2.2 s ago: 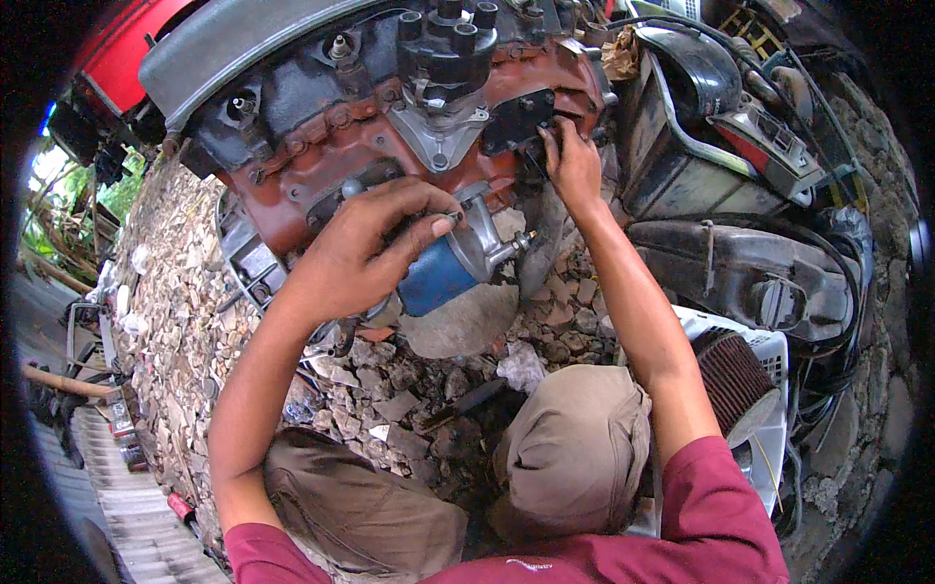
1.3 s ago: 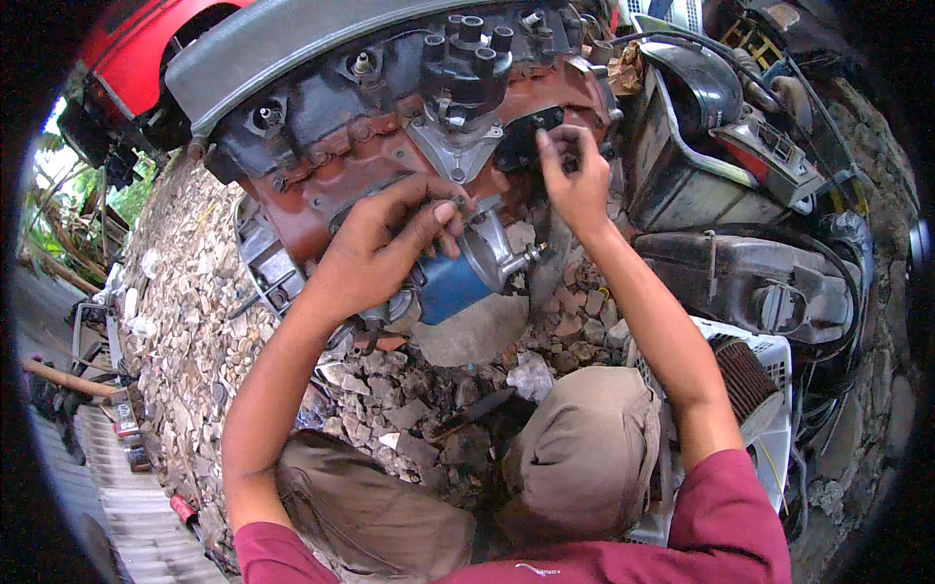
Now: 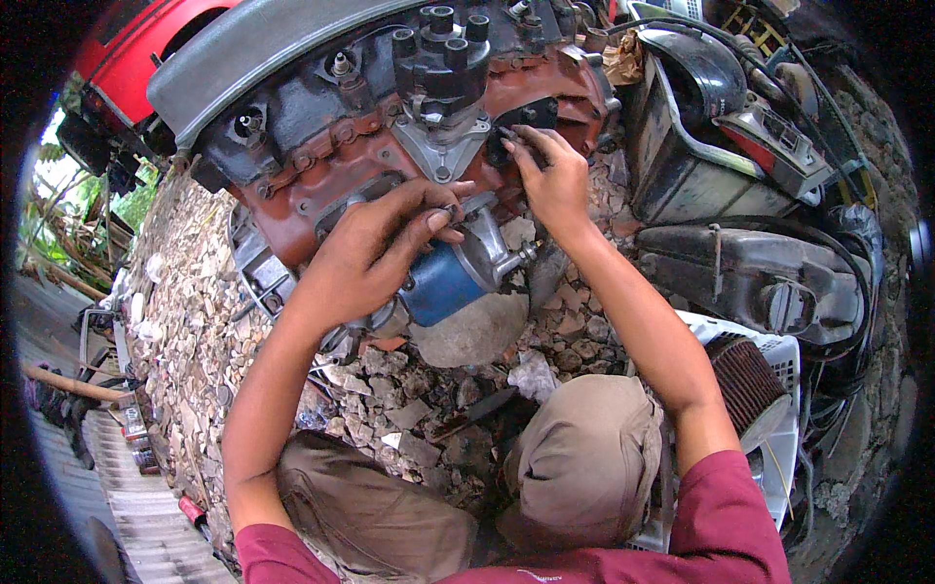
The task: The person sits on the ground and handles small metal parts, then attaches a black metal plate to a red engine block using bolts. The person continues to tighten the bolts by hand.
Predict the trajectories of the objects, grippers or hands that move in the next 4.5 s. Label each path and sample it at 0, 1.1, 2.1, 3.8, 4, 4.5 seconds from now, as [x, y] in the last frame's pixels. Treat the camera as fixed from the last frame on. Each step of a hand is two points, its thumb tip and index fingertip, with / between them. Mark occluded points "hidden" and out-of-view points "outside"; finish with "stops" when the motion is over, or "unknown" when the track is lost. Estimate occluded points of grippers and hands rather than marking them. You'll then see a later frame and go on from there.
left hand: [437, 215]/[453, 212] [443, 220]/[466, 197] stops

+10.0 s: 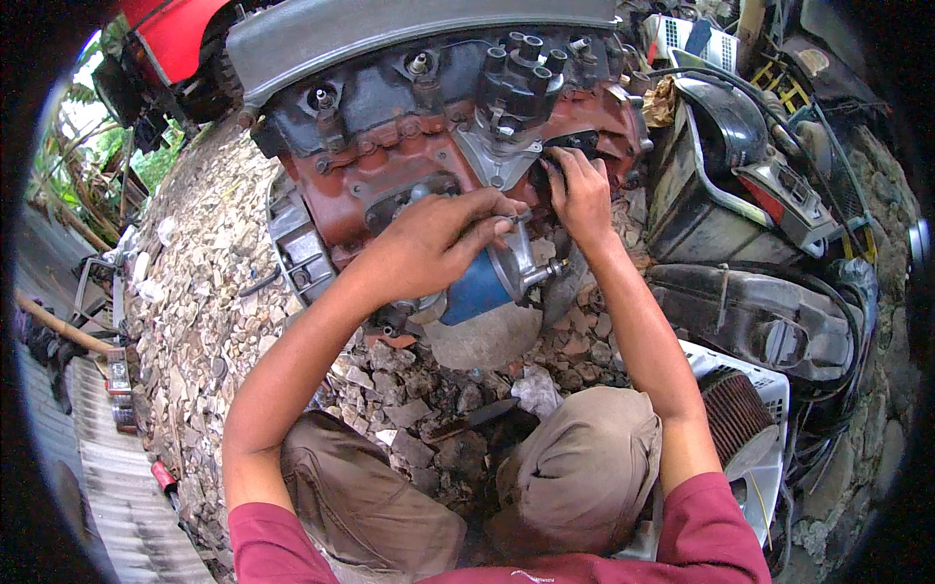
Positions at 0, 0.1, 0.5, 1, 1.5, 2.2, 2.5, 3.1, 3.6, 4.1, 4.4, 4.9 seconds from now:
small dark bolt: [545, 156] [547, 154] [546, 155] [545, 154] [545, 153] [561, 150] [560, 153] [556, 154] [562, 149] [553, 157] [557, 154] [559, 148]
right hand: [550, 166]/[554, 152] [551, 166]/[556, 150] [553, 166]/[554, 149] [551, 167]/[554, 151] [549, 165]/[554, 149] [552, 151]/[556, 167] [553, 145]/[550, 170] [553, 148]/[549, 175] [553, 145]/[553, 163] stops

